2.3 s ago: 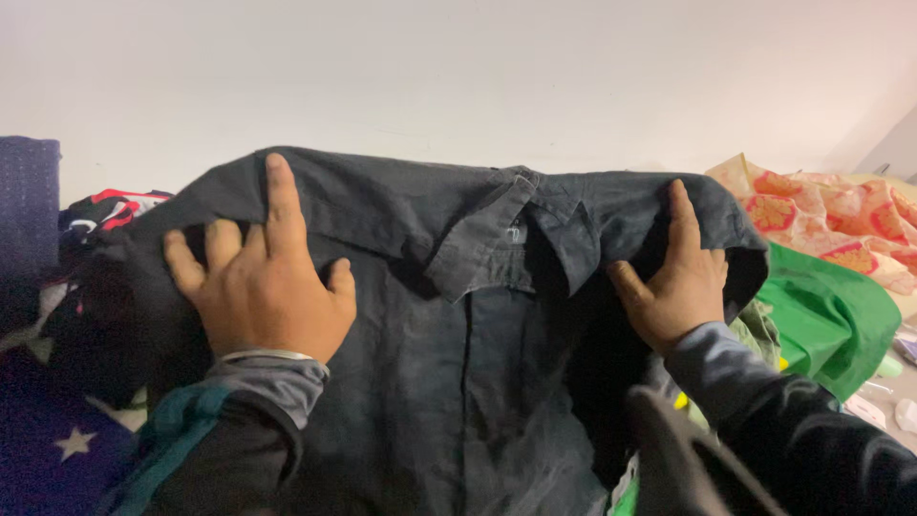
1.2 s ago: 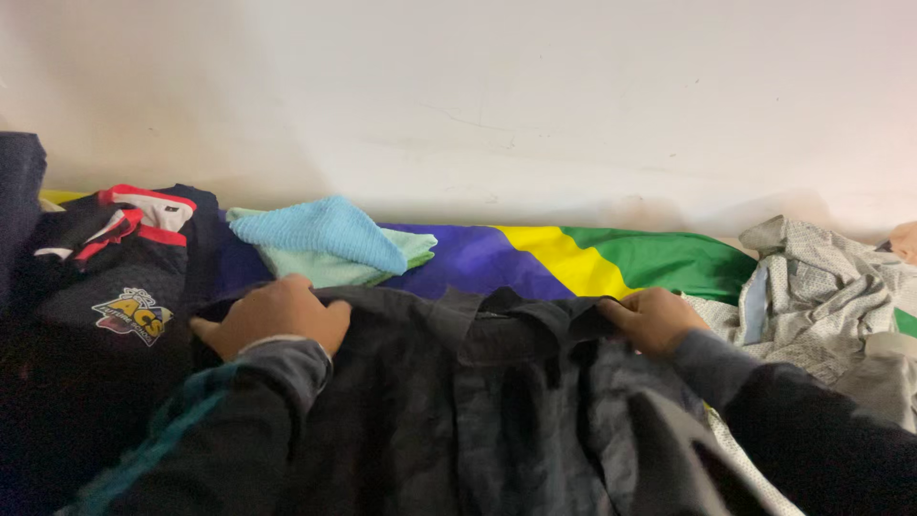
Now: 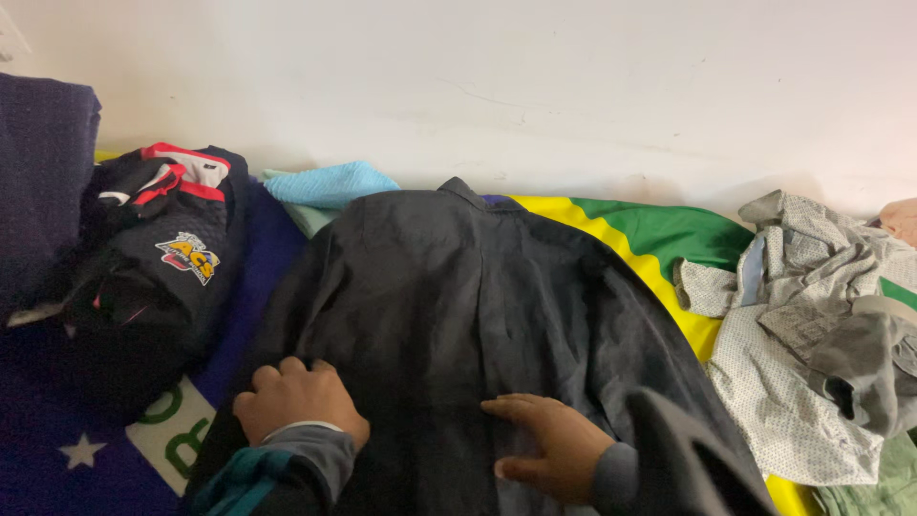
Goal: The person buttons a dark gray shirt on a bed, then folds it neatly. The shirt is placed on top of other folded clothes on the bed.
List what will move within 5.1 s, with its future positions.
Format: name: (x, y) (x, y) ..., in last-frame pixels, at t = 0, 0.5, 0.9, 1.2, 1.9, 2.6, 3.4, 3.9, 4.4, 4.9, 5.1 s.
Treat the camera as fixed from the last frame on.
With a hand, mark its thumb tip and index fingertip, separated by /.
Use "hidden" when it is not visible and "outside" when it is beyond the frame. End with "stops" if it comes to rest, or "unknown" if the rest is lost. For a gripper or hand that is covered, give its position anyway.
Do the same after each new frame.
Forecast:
dark gray button-up shirt: (466, 365) (466, 379) (465, 381) (459, 382) (474, 384) (498, 405) (495, 395) (494, 389) (505, 391) (496, 378) (494, 381)
left hand: (346, 425)/(314, 392) (210, 355)/(193, 316) (291, 402)/(271, 355) (305, 418)/(292, 377) outside/(353, 509) (322, 424)/(303, 367) (335, 448)/(315, 417) (340, 445)/(329, 356) (388, 411)/(395, 347) (369, 400)/(358, 360) (340, 404)/(312, 369)
right hand: (499, 468)/(479, 397) (506, 485)/(492, 415) outside/(477, 456) outside/(461, 477) outside (711, 456)/(680, 438) (662, 387)/(689, 364) (549, 396)/(555, 340) (597, 388)/(596, 373) (570, 357)/(569, 331) (525, 362)/(522, 332)

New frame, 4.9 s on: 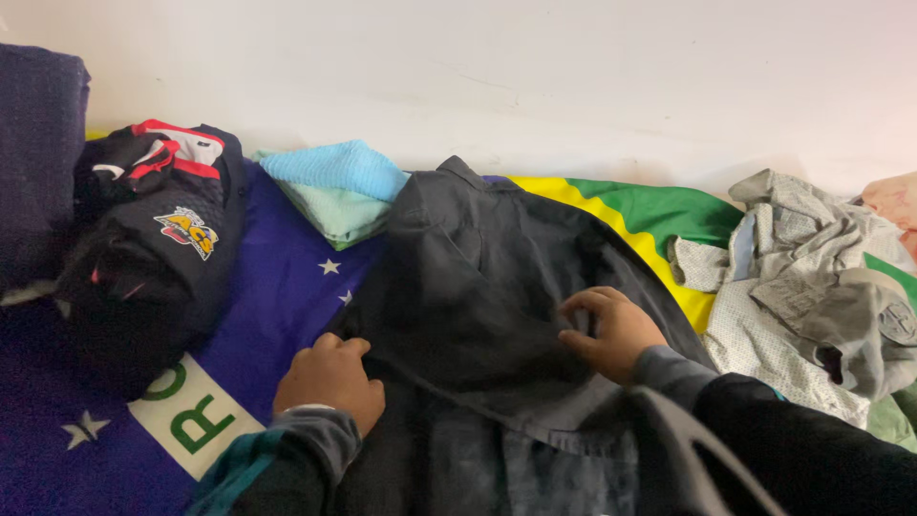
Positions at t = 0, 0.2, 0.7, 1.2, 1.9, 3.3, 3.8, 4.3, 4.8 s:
dark gray button-up shirt: (494, 358) (493, 361) (505, 358) (552, 364) (558, 364) (550, 367) (549, 383) (543, 378) (550, 383)
left hand: (369, 381)/(357, 343) (340, 385)/(310, 352) (367, 391)/(359, 373) (468, 424)/(455, 404) (496, 510)/(477, 456) outside outside outside outside
right hand: (567, 337)/(566, 311) (523, 342)/(520, 313) (549, 305)/(539, 288) (626, 277)/(631, 252) (515, 425)/(509, 429) outside outside outside outside

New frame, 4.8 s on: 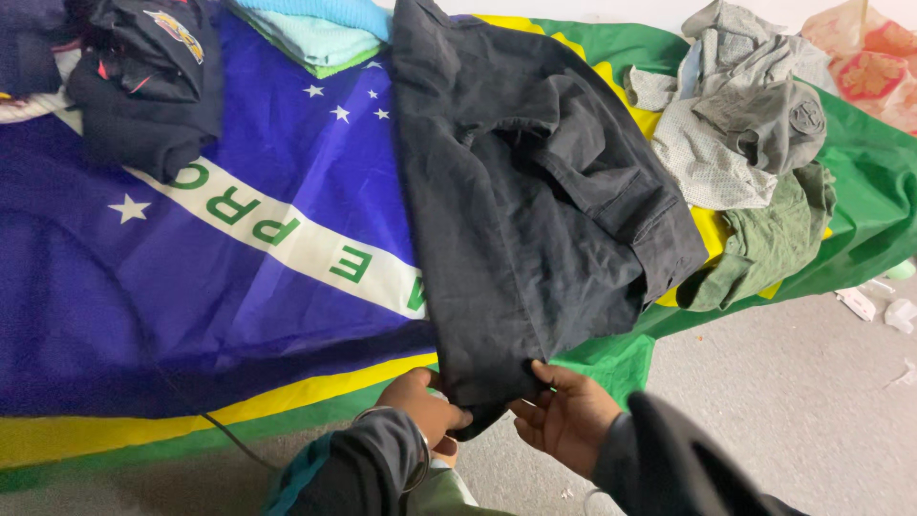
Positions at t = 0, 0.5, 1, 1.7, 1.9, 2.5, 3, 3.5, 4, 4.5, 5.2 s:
dark gray button-up shirt: (523, 208) (523, 205) (527, 203) (527, 204) (527, 203) (524, 204) (526, 203) (527, 203) (526, 205) (519, 189) (507, 200)
left hand: (462, 414)/(446, 394) (455, 396)/(462, 400) (445, 424)/(432, 430) (468, 423)/(456, 407) (474, 420)/(467, 396) (468, 398)/(451, 399) (453, 401)/(438, 397) (464, 412)/(451, 398) (461, 364)/(453, 374) (476, 345)/(457, 345) (480, 239)/(449, 206)
right hand: (536, 363)/(524, 377) (517, 390)/(495, 405) (490, 407)/(488, 422) (487, 394)/(492, 411) (493, 393)/(490, 406) (487, 383)/(480, 403) (485, 401)/(475, 410) (487, 396)/(479, 408) (481, 409)/(470, 419) (497, 383)/(496, 399) (585, 209)/(585, 208)

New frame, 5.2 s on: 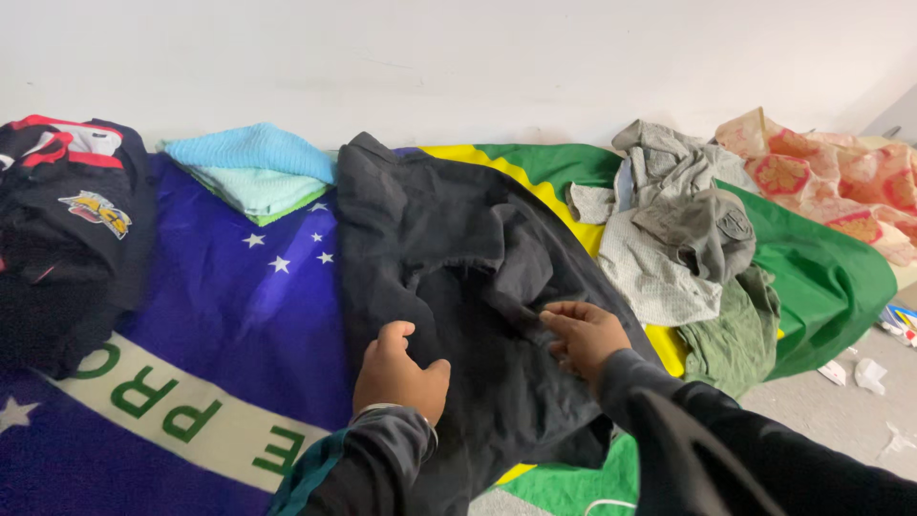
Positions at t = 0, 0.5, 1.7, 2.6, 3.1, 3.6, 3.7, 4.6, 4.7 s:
dark gray button-up shirt: (466, 315) (461, 304) (469, 297) (474, 296) (467, 313) (460, 316) (458, 318) (484, 317) (483, 317)
left hand: (440, 363)/(405, 328) (451, 376)/(419, 349) (447, 383)/(434, 360) (431, 377)/(414, 309) (443, 362)/(411, 312) (428, 377)/(391, 332) (424, 387)/(389, 340) (419, 412)/(400, 399) (413, 436)/(395, 415)
right hand: (545, 317)/(545, 314) (520, 256)/(534, 231) (441, 203)/(429, 184) (447, 220)/(448, 186) (545, 273)/(555, 273) (582, 326)/(583, 314) (597, 305)/(600, 298) (484, 515)/(427, 467) outside/(414, 487)

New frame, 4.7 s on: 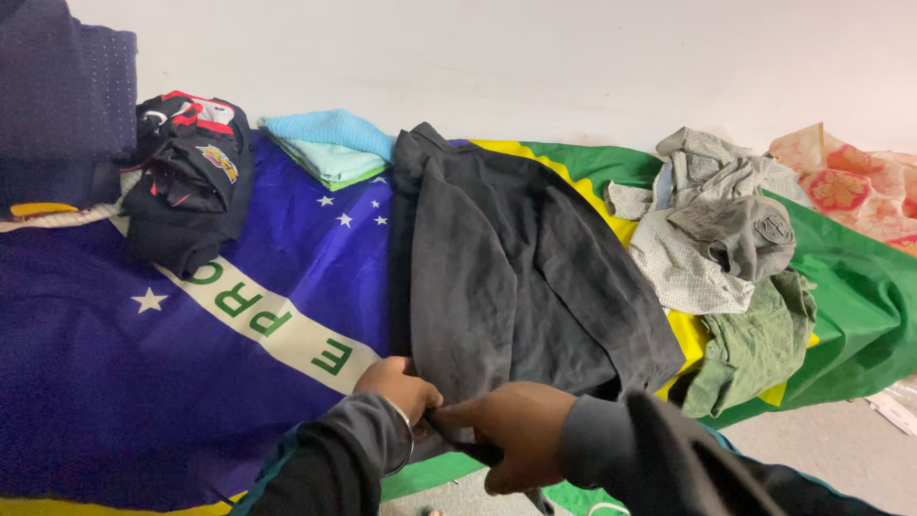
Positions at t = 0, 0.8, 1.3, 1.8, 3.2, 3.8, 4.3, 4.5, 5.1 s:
dark gray button-up shirt: (513, 291) (507, 289) (499, 281) (495, 284) (498, 272) (500, 303) (497, 306) (500, 302) (481, 288)
left hand: (440, 393)/(427, 377) (419, 396)/(394, 402) (425, 336)/(392, 310) (434, 332)/(423, 309) (445, 309)/(434, 285) (428, 293)/(410, 271) (466, 336)/(436, 302) (470, 319)/(437, 293) (468, 269)/(473, 274)
right hand: (489, 485)/(437, 425) (512, 383)/(514, 369) (495, 323)/(492, 314) (471, 256)/(455, 224) (443, 230)/(433, 204) (588, 275)/(595, 255) (638, 324)/(652, 307) (634, 287)/(645, 272) (525, 256)/(525, 230)

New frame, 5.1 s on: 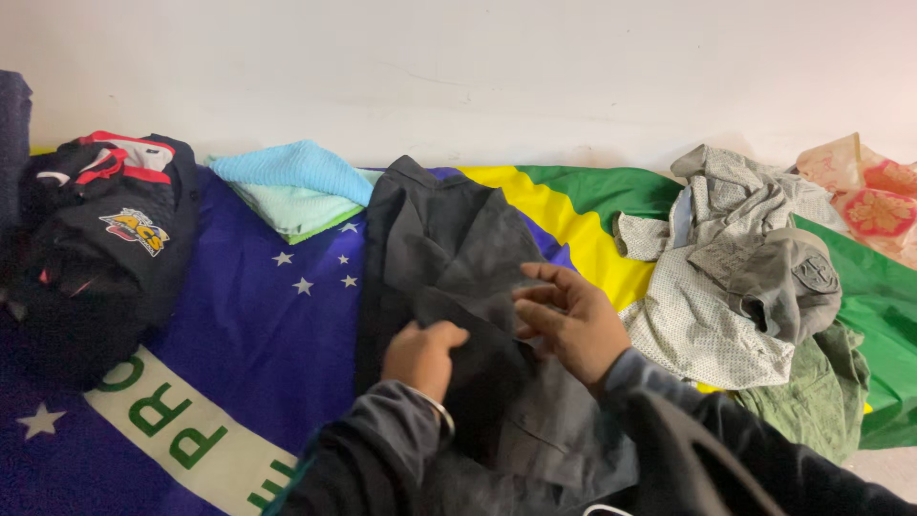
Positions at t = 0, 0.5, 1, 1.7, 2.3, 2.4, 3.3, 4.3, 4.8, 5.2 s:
dark gray button-up shirt: (473, 344) (487, 347) (454, 348) (466, 347) (462, 344) (461, 345) (444, 361) (438, 345) (435, 329) (433, 326)
left hand: (458, 324)/(464, 325) (393, 298)/(394, 296) (326, 256)/(328, 257) (333, 405)/(316, 398) (427, 481)/(401, 429) (426, 485)/(403, 430) (430, 494)/(407, 435) (455, 386)/(445, 344) (421, 311)/(407, 292) (403, 281)/(377, 249)
right hand: (523, 309)/(523, 274) (606, 439)/(635, 407) (556, 429)/(570, 392) outside/(557, 501) (519, 467)/(543, 441) (530, 455)/(545, 447) (473, 482)/(492, 474) (492, 427)/(502, 352) (486, 409)/(480, 377) (489, 337)/(487, 330)

